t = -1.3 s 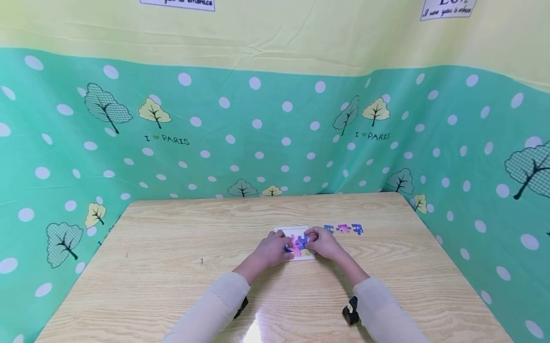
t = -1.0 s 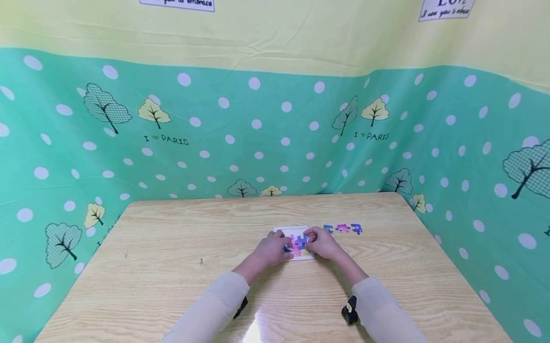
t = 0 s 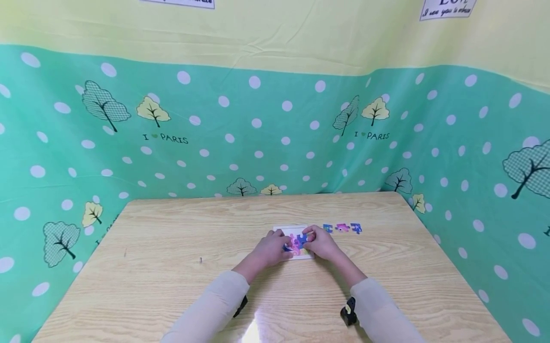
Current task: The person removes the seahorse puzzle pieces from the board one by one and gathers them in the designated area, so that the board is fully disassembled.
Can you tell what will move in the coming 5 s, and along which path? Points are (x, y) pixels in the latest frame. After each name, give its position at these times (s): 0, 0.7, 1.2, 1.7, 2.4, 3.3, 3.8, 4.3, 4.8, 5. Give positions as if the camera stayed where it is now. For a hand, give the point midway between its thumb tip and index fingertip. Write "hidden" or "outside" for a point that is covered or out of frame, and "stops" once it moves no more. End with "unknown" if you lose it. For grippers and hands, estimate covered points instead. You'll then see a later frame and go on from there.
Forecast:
blue puzzle piece with pink tab: (301, 239) (301, 239) (301, 239) (302, 238) (306, 236) (311, 237) (313, 237) (317, 238) (323, 239) (325, 239)
right hand: (301, 242) (300, 240) (300, 241) (301, 240) (304, 238) (311, 240) (313, 240) (317, 240) (323, 241) (324, 241)

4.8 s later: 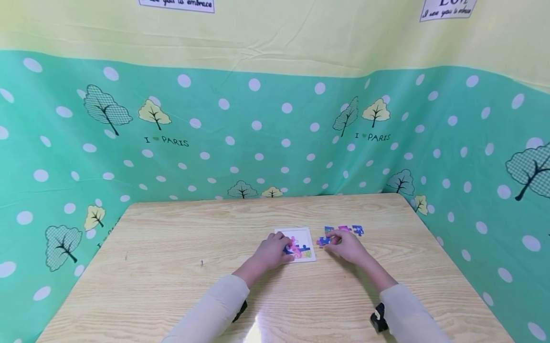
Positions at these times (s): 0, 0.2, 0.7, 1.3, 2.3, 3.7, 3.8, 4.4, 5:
blue puzzle piece with pink tab: (324, 241) (326, 241) (329, 241) (333, 241) (339, 242) (355, 242) (356, 241) (359, 240) (362, 241)
right hand: (324, 243) (326, 243) (329, 244) (333, 243) (341, 244) (356, 243) (356, 243) (361, 242) (365, 243)

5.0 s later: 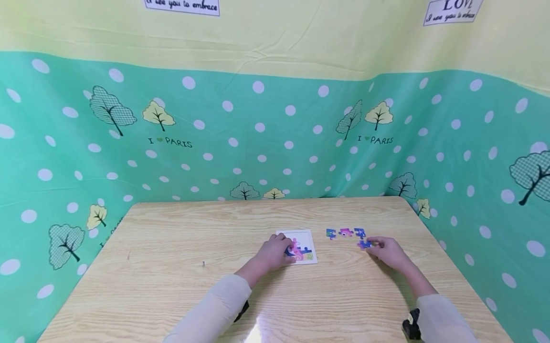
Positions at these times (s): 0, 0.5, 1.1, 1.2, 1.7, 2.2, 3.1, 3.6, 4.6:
right hand: (367, 246) (366, 244) (363, 245) (363, 245) (363, 245) (363, 245) (361, 244) (350, 240) (324, 240)

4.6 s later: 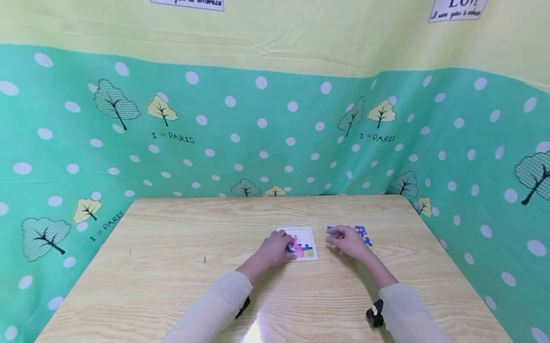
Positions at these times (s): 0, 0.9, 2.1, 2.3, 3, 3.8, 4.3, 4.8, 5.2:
right hand: (325, 238) (305, 239) (294, 240) stops

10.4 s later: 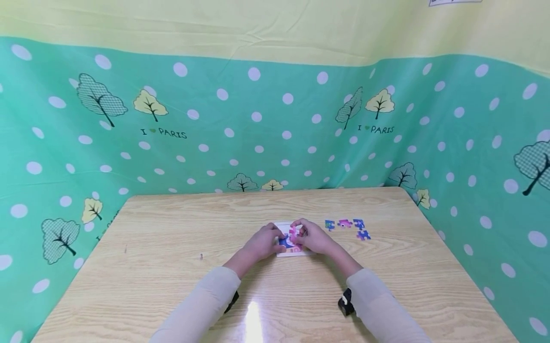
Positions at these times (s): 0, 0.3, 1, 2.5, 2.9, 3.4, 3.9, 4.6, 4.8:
pink puzzle piece: (296, 232) (296, 232) (299, 232) (308, 233) (312, 234) (318, 235) (324, 236) (333, 237) (335, 237)
right hand: (289, 234) (289, 233) (295, 233) (306, 234) (310, 235) (318, 236) (323, 236) (333, 237) (336, 238)

